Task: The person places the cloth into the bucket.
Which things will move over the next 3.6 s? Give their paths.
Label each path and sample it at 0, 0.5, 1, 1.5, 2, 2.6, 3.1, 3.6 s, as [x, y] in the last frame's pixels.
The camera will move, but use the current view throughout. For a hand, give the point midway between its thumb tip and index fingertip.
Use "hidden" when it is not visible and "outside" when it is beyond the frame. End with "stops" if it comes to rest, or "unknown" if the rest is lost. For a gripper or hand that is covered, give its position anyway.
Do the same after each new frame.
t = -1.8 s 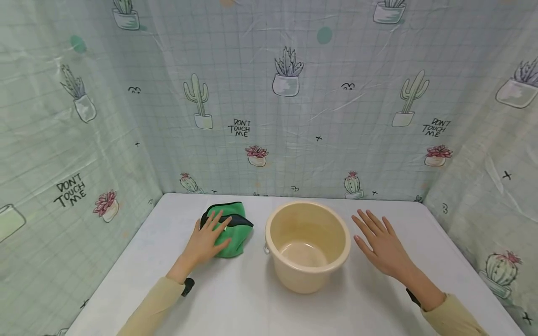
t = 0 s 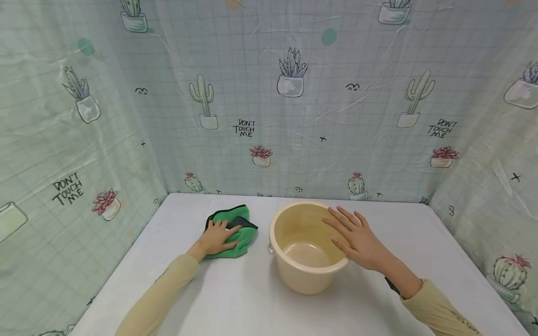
green cloth with black trim: [231, 231] [232, 233] [236, 210] [263, 201] [294, 223] [306, 231] [302, 239] [299, 237]
left hand: [238, 235] [238, 234] [240, 208] [264, 204] [294, 229] [316, 251] [316, 242] [276, 228]
right hand: [326, 230] [331, 232] [333, 230] [334, 228] [333, 229] [335, 229] [334, 227] [342, 227]

